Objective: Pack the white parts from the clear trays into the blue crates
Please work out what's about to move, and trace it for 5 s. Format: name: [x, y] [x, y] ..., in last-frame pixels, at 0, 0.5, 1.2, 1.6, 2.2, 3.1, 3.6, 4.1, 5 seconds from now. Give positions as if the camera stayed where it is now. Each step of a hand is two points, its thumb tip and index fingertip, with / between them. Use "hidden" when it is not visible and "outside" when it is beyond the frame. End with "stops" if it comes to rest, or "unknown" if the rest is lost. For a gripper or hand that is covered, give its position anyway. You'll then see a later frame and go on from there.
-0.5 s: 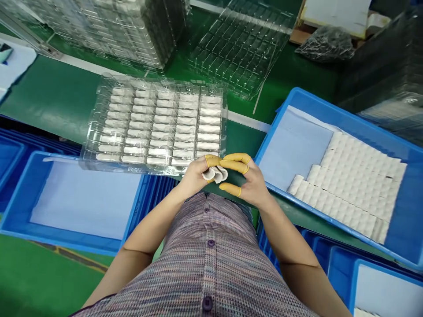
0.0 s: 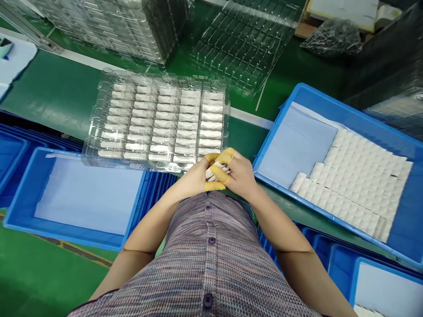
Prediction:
bunch of white plastic parts: [215, 171] [208, 179] [190, 154] [178, 153] [175, 152] [167, 140] [162, 135] [168, 142] [172, 140]
white plastic part: hidden hidden hidden [198, 155] [194, 161] [215, 96] [213, 100] stops
white plastic part: hidden hidden hidden hidden hidden hidden [180, 137] [188, 145] [223, 87]
left hand: [225, 184]/[222, 160] [221, 193]/[224, 167] [196, 156]/[201, 152] [193, 155]/[193, 150] [188, 157]/[196, 148] [168, 134]/[174, 134] [171, 132]/[178, 131] [180, 141]/[188, 133] [165, 127]/[174, 128]
right hand: [209, 167]/[216, 169] [200, 167]/[197, 172] [211, 153]/[214, 146] [200, 167]/[208, 165] [204, 169]/[204, 169] [226, 100]/[219, 94] [191, 139]/[192, 137] [187, 163]/[198, 157] [230, 90]/[227, 84]

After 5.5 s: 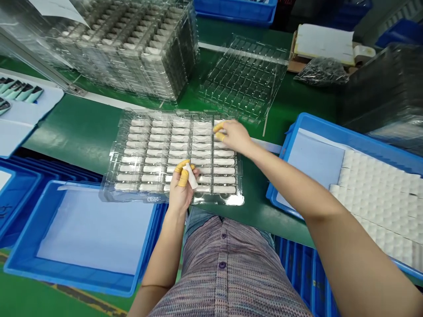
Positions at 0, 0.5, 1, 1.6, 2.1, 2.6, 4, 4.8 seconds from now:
blue crate with white parts: [354, 187] [354, 187] [354, 187] [354, 187] [354, 187] [358, 194] [345, 208] [357, 220]
bunch of white plastic parts: [191, 176] [194, 184] [195, 190] [197, 191] hidden hidden hidden hidden
left hand: [187, 168]/[187, 162] [190, 181]/[189, 166] [190, 187]/[193, 167] [179, 180]/[184, 169] [191, 183]/[183, 169] [268, 214]/[279, 200] [276, 250]/[277, 238] [301, 280]/[300, 287]
right hand: [218, 137]/[214, 135] [200, 196]/[208, 191] [204, 196]/[200, 195] [205, 193]/[198, 190] [197, 194]/[196, 193] outside [338, 208]/[343, 202] [335, 211]/[338, 203]

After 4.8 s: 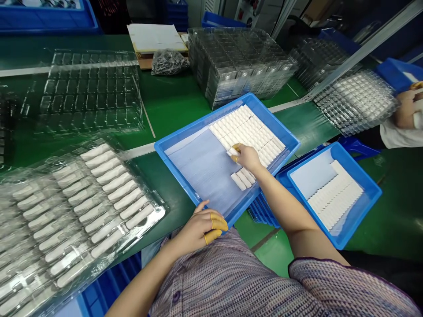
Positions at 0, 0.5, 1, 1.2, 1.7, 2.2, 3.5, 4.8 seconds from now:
blue crate with white parts: [228, 158] [229, 158] [252, 165] [248, 166] [256, 165] [243, 162] [237, 161] [237, 161]
bunch of white plastic parts: [233, 152] [223, 142] [240, 154] [236, 155] [240, 162] [221, 167] [173, 179] [49, 264]
left hand: [224, 231]/[229, 234] [201, 210]/[199, 193] [220, 185]/[227, 189] [207, 160]/[213, 164] [222, 183]/[218, 188] [226, 195]/[223, 200] [167, 191]/[162, 162] [62, 253]/[40, 252]
right hand: [232, 156]/[232, 149] [224, 147]/[224, 142] [240, 157]/[236, 150] [238, 158]/[235, 150] [242, 166]/[235, 159] [224, 169]/[214, 164] [173, 186]/[167, 172] [53, 228]/[27, 251]

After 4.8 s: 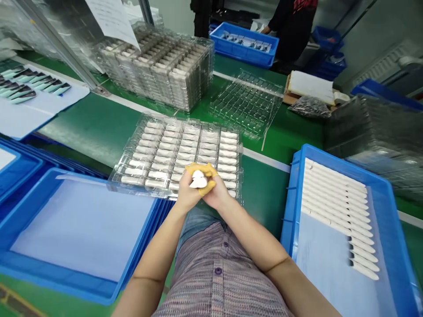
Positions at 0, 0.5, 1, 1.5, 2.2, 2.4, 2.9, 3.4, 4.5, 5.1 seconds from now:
blue crate with white parts: [340, 231] [340, 231] [340, 231] [340, 231] [366, 253] [376, 259] [375, 246] stops
bunch of white plastic parts: [198, 180] [209, 183] [216, 197] [218, 188] [243, 191] [244, 193] [232, 181] [236, 193] [230, 184] [237, 189]
left hand: [217, 183]/[206, 172] [224, 185]/[218, 174] [222, 190]/[223, 182] [238, 195]/[229, 190] [260, 203]/[251, 194] [259, 202]/[251, 195] [247, 189]/[242, 182] [233, 194]/[240, 188] [237, 186]/[235, 181] [244, 192]/[237, 193]
right hand: [203, 163]/[194, 165] [207, 162]/[196, 168] [204, 171]/[206, 177] [209, 180]/[209, 178] [305, 216]/[306, 199] [317, 224]/[318, 206] [265, 202]/[260, 195] [246, 175]/[241, 174] [257, 176]/[251, 170] [230, 195]/[230, 182]

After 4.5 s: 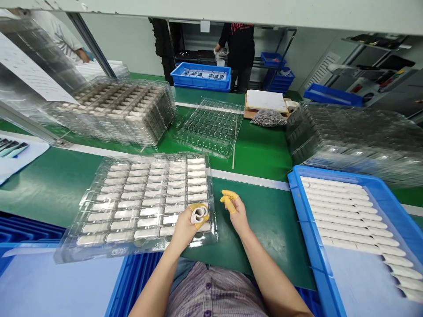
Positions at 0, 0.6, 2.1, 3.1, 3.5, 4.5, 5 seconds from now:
bunch of white plastic parts: [198, 215] [200, 223] [170, 221] [168, 217] [144, 221] [136, 228] [150, 230]
white plastic part: hidden hidden [192, 221] [190, 226] [210, 218] hidden hidden
left hand: [206, 217]/[204, 210] [209, 224]/[203, 226] [195, 225]/[185, 222] [188, 223]/[188, 215] [152, 220]/[153, 214] [142, 227]/[148, 217] [165, 230]/[169, 222]
right hand: [223, 201]/[220, 194] [192, 233]/[190, 218] [193, 238]/[201, 232] [193, 234]/[191, 232] [215, 225]/[216, 217] [162, 230]/[160, 225] [170, 241]/[174, 236]

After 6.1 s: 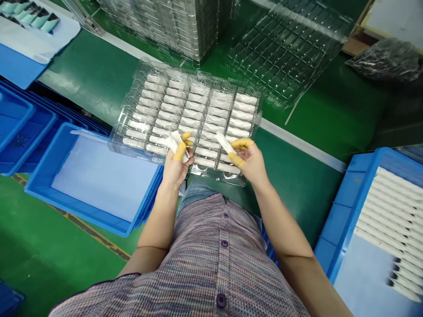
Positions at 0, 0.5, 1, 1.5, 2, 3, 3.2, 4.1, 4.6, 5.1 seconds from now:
bunch of white plastic parts: [177, 144] [176, 145] [183, 152] [191, 156] [196, 154] [178, 144] [183, 144] [200, 156] [200, 156] [212, 125]
white plastic part: [225, 144] [211, 142] stops
white plastic part: hidden hidden [194, 151] [209, 158] [212, 156] [214, 132] [209, 134] hidden hidden [210, 134]
left hand: [186, 141]/[189, 138] [185, 143]/[179, 142] [200, 151]/[191, 150] [201, 150]/[205, 149] [210, 153]/[209, 145] [173, 133]/[183, 136] [179, 137]/[180, 136] [192, 152]/[203, 141] [192, 153]/[202, 140] [206, 154]/[202, 137]
right hand: [226, 155]/[229, 148] [219, 146]/[215, 141] [201, 162]/[199, 156] [214, 169]/[220, 163] [213, 172]/[219, 169] [222, 140]/[215, 133] [219, 136]/[210, 135] [211, 163]/[207, 161] [207, 163]/[203, 160] [222, 129]/[216, 124]

